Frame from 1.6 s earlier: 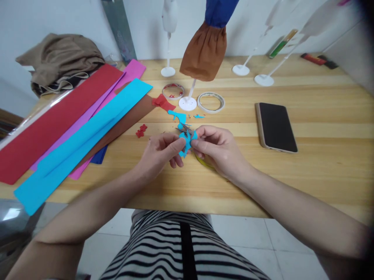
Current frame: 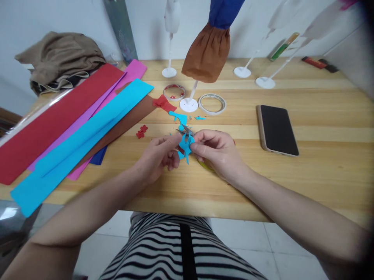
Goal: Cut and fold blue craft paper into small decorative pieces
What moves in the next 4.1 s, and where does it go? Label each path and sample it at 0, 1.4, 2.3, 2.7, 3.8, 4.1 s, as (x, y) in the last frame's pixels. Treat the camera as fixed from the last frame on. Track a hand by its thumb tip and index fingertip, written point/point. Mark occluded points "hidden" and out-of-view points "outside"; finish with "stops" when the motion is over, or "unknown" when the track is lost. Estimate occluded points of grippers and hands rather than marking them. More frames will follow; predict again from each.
small blue paper cutout: (186, 145) (185, 147) (180, 139) (181, 138) (165, 125) (163, 124)
left hand: (192, 133)/(182, 151) (199, 145)/(178, 155) (196, 145)/(174, 148) (196, 145)/(176, 149) (175, 123)/(167, 131) (175, 120)/(165, 128)
right hand: (180, 146)/(192, 148) (178, 147)/(190, 150) (183, 141)/(191, 148) (178, 143)/(189, 149) (211, 149)/(192, 135) (209, 147)/(198, 136)

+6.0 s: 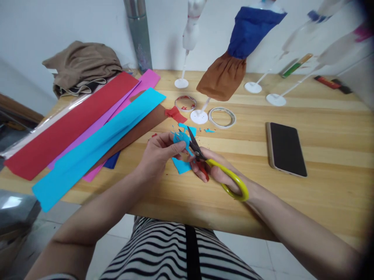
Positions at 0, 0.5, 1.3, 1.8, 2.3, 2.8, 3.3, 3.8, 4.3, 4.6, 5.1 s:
small blue paper cutout: (182, 140) (180, 140) (180, 137) (181, 140) (181, 141) (182, 144) (182, 142) (187, 145) (195, 152) (195, 154) (195, 156)
scissors with yellow and red handles: (206, 161) (205, 160) (204, 161) (204, 163) (204, 163) (203, 164) (205, 161) (215, 153) (221, 149) (219, 151) (216, 152)
left hand: (194, 144)/(184, 146) (193, 142)/(182, 146) (193, 141)/(179, 144) (195, 143)/(179, 149) (195, 146)/(179, 150) (194, 146)/(183, 151) (198, 147)/(180, 150) (201, 149)/(184, 152) (210, 162)/(191, 160) (204, 164)/(192, 161) (199, 162)/(191, 164)
right hand: (206, 169)/(188, 162) (203, 166)/(190, 163) (205, 166)/(190, 163) (205, 170)/(191, 165) (202, 170)/(188, 164) (203, 171)/(190, 166) (205, 166)/(192, 166) (197, 160)/(201, 153) (198, 158)/(207, 144) (194, 161)/(205, 146) (191, 161)/(204, 147)

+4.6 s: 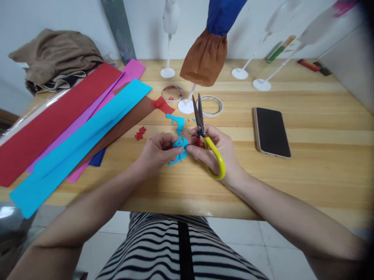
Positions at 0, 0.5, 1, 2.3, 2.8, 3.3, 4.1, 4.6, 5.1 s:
small blue paper cutout: (181, 144) (181, 145) (180, 145) (177, 141) (176, 141) (175, 142) (172, 139) stops
scissors with yellow and red handles: (203, 138) (201, 140) (199, 139) (192, 133) stops
left hand: (190, 152)/(177, 151) (185, 152)/(177, 154) (185, 151)/(179, 152) (187, 147)/(177, 150) (194, 148)/(177, 151) (193, 151)/(177, 153) (183, 145)/(176, 146) stops
right hand: (179, 150)/(190, 135) (177, 151)/(189, 136) (176, 150)/(188, 135) (174, 145)/(185, 132) (179, 147)/(189, 132) (176, 147)/(183, 132) (170, 144)/(184, 127) (170, 143)/(182, 127) (169, 145)/(182, 129)

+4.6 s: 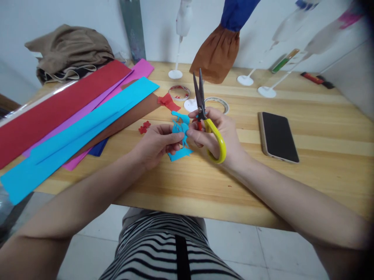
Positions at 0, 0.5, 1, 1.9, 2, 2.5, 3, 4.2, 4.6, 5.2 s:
small blue paper cutout: (180, 130) (178, 128) (170, 120) (177, 123) (177, 124) (180, 126) (179, 125) (182, 128) (178, 129) (162, 114)
scissors with yellow and red handles: (205, 121) (203, 122) (200, 125) (213, 122) (215, 121) (211, 124) (210, 124) (210, 118) (204, 121) (210, 130)
left hand: (192, 135)/(182, 138) (194, 135)/(181, 136) (182, 123)/(172, 127) (191, 128)/(176, 134) (191, 129)/(177, 136) (198, 131)/(181, 136) (197, 132)/(179, 136) (193, 137)/(183, 137) (191, 137)/(181, 138) (175, 116)/(165, 119)
right hand: (177, 132)/(190, 118) (176, 133)/(189, 120) (185, 131)/(187, 130) (179, 126)/(197, 113) (178, 125)/(197, 112) (177, 132)/(195, 111) (176, 131)/(194, 112) (182, 128)/(195, 113) (180, 133)/(190, 117) (192, 139)/(192, 130)

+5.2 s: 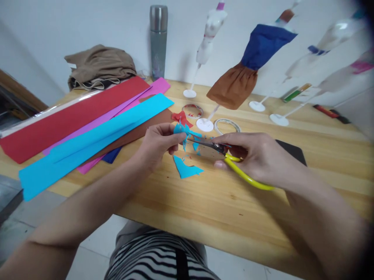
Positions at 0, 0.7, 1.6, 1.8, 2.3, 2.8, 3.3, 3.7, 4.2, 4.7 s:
small blue paper cutout: (181, 132) (185, 135) (187, 138) (187, 139) (189, 143) (190, 146) (190, 146) (189, 145) (189, 141) (190, 138)
scissors with yellow and red handles: (226, 153) (222, 153) (225, 153) (227, 152) (228, 152) (228, 153) (228, 154) (232, 144) (221, 152) hidden
left hand: (194, 136)/(183, 137) (196, 142)/(185, 143) (200, 146)/(187, 145) (198, 145)/(188, 145) (201, 149)/(190, 149) (202, 153)/(191, 152) (201, 153)/(191, 152) (202, 151)/(190, 149) (201, 145)/(189, 147) (205, 143)/(190, 144)
right hand: (207, 160)/(207, 149) (208, 160)/(209, 154) (217, 155)/(206, 145) (219, 153)/(206, 142) (226, 151)/(207, 142) unknown

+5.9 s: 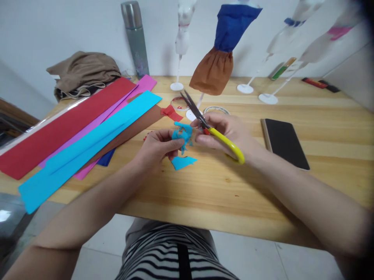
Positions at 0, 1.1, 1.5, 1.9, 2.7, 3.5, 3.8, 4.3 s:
scissors with yellow and red handles: (210, 129) (209, 139) (209, 140) (209, 141) (209, 141) stops
right hand: (186, 144)/(192, 130) (199, 146)/(193, 139) (199, 147)/(196, 142) (198, 147)/(195, 142) (201, 147)/(197, 144) (197, 148)/(197, 143) (194, 150)/(192, 144) (196, 155)/(195, 144)

